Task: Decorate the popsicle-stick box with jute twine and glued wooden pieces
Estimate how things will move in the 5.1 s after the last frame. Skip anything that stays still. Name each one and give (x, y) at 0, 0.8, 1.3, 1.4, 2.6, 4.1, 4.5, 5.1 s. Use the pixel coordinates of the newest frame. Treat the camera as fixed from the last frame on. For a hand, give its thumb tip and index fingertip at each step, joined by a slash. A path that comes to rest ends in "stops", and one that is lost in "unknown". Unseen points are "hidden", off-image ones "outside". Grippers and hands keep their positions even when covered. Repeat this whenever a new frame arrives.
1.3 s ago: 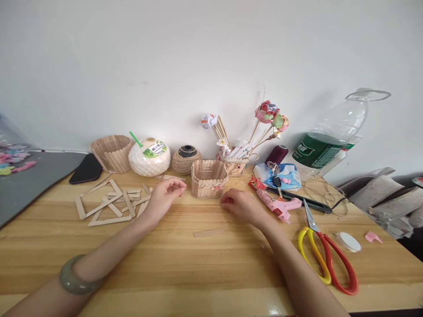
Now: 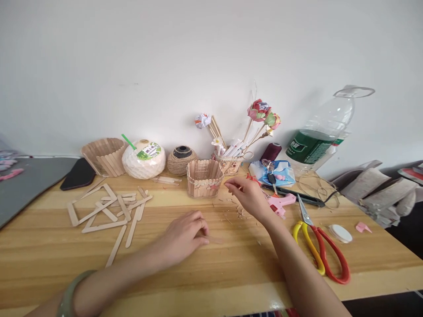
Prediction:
scissors with red and yellow handles: (315, 237) (309, 234) (344, 243) (317, 234) (214, 218) (211, 218) (215, 218) (214, 224)
wooden popsicle stick: (209, 240) (202, 224) (197, 220) (197, 218) (196, 212) (198, 213) (194, 213) (182, 217)
left hand: (207, 241)/(207, 237) (205, 226)/(204, 231) (202, 215)/(198, 217) (201, 211)/(197, 214) (196, 201)/(191, 207) (196, 202)/(192, 209) (195, 202)/(191, 209) (189, 206)/(181, 210)
right hand: (227, 184)/(225, 189) (307, 241)/(319, 242) (314, 231)/(321, 231) (291, 227)/(293, 221) (208, 230)/(200, 226) (205, 230)/(198, 225) (207, 227)/(209, 226) (204, 236)/(209, 231)

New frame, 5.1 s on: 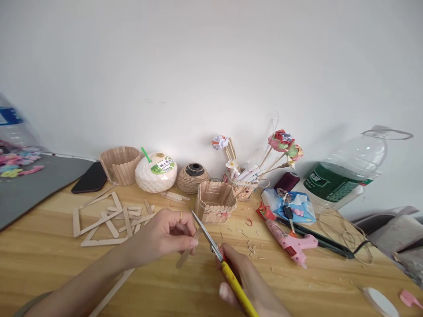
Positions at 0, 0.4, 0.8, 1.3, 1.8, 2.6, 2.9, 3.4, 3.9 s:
scissors with red and yellow handles: (226, 269) (226, 263) (228, 263) (229, 264) (229, 264) (230, 262) stops
wooden popsicle stick: (188, 249) (196, 249) (195, 250) (190, 250) (188, 245) (188, 243) (188, 243) (188, 235) (191, 227)
left hand: (200, 241)/(189, 243) (204, 240)/(195, 242) (203, 241)/(196, 243) (201, 240)/(195, 242) (199, 239)/(194, 240) (203, 233)/(198, 239) (203, 235)/(198, 239) (199, 232)/(197, 234) (200, 224)/(193, 227)
right hand: (214, 287)/(217, 274) (214, 278)/(210, 263) (217, 281)/(212, 265) (217, 283)/(222, 273) (220, 280)/(227, 272) (224, 276)/(217, 267) (224, 277)/(217, 265) (223, 276)/(227, 273) (225, 275)/(215, 263)

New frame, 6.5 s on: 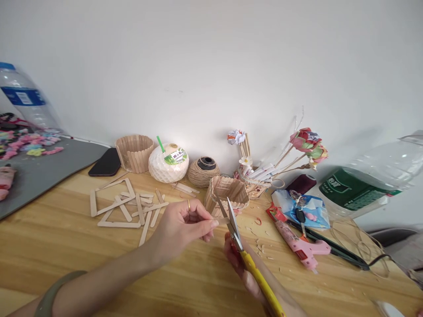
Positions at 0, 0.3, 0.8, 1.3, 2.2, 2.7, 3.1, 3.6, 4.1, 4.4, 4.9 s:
wooden popsicle stick: (206, 225) (207, 224) (207, 223) (206, 223) (201, 216) (202, 220) (202, 216) (199, 210) (198, 205) (197, 203) (206, 203)
left hand: (217, 222)/(211, 226) (217, 222)/(211, 226) (216, 221)/(210, 225) (216, 221)/(210, 226) (213, 216)/(207, 218) (215, 220)/(209, 224) (214, 217)/(208, 218) (213, 210)/(196, 205) (214, 208)/(193, 197) (213, 207)/(193, 197) (209, 201)/(203, 196)
right hand: (244, 275)/(230, 238) (248, 276)/(229, 239) (245, 275)/(229, 240) (248, 272)/(230, 237) (241, 275)/(227, 255) (242, 269)/(226, 239) (244, 276)/(227, 242) (237, 276)/(230, 266) (237, 279)/(229, 269) (231, 275)/(234, 269) unknown

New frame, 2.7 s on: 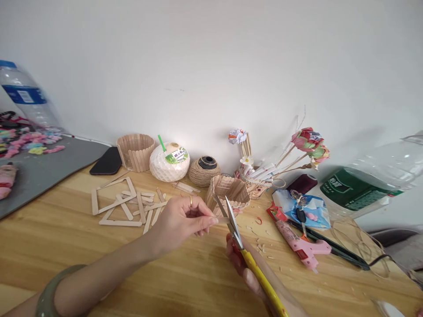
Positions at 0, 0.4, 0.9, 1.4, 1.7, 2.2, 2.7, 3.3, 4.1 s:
wooden popsicle stick: (204, 219) (203, 215) (201, 209) (200, 204) (199, 203) (208, 203) (217, 237) (220, 241) (222, 241)
left hand: (217, 219)/(211, 223) (216, 217)/(210, 218) (215, 210)/(197, 204) (215, 207)/(195, 196) (215, 206)/(195, 197) (210, 201)/(205, 195) (222, 230)/(223, 232) (223, 228)/(219, 230) (224, 228)/(215, 230)
right hand: (243, 269)/(227, 239) (245, 275)/(228, 241) (238, 275)/(231, 265) (238, 278)/(231, 268) (233, 274)/(235, 268) unknown

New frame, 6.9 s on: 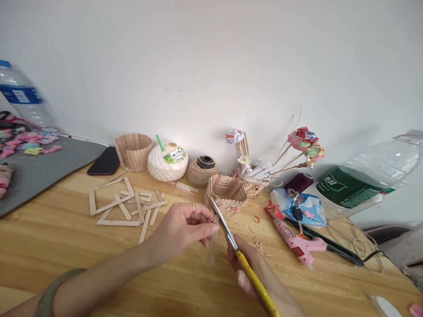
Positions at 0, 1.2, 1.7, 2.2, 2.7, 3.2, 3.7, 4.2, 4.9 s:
scissors with red and yellow handles: (240, 257) (241, 258) (241, 258) (242, 258) (241, 258) (244, 253) (258, 244) (242, 248) (245, 246)
wooden popsicle stick: (213, 240) (207, 240) (203, 237) (201, 236) (199, 234) (199, 226) (205, 225) (207, 228) (199, 228)
left hand: (218, 227)/(215, 227) (214, 227)/(215, 230) (214, 226)/(215, 228) (213, 225)/(214, 227) (212, 223)/(213, 227) (211, 218)/(211, 219) (215, 214)/(209, 217) (214, 210)/(212, 212) (211, 212)/(211, 213)
right hand: (234, 273)/(232, 266) (238, 273)/(231, 266) (235, 272)/(235, 270) (232, 273)/(235, 269) (232, 274)/(236, 269) (236, 267)/(236, 264) (257, 250)/(250, 260) (227, 251)/(244, 249) (237, 247)/(251, 253)

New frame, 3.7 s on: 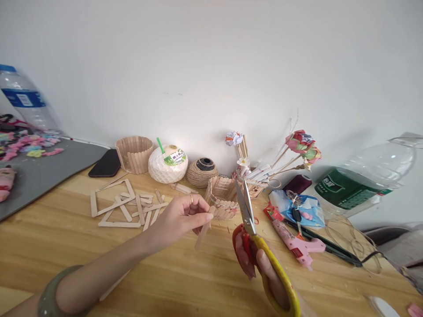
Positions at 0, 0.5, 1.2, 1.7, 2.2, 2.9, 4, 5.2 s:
scissors with red and yellow handles: (256, 244) (241, 249) (244, 247) (243, 245) (242, 246) (243, 248) (241, 248) (255, 243)
left hand: (214, 215)/(208, 219) (213, 212)/(212, 213) (210, 214)/(210, 215) (215, 220)/(214, 221) (212, 230)/(219, 223) (216, 222)/(219, 226) (214, 220)/(211, 228) (217, 216)/(213, 216)
right hand: (255, 250)/(248, 261) (227, 252)/(243, 249) (236, 248)/(249, 254) (233, 247)/(247, 236) (235, 252)/(245, 241) (234, 252)/(245, 243) (235, 255)/(245, 246) (252, 248)/(238, 248)

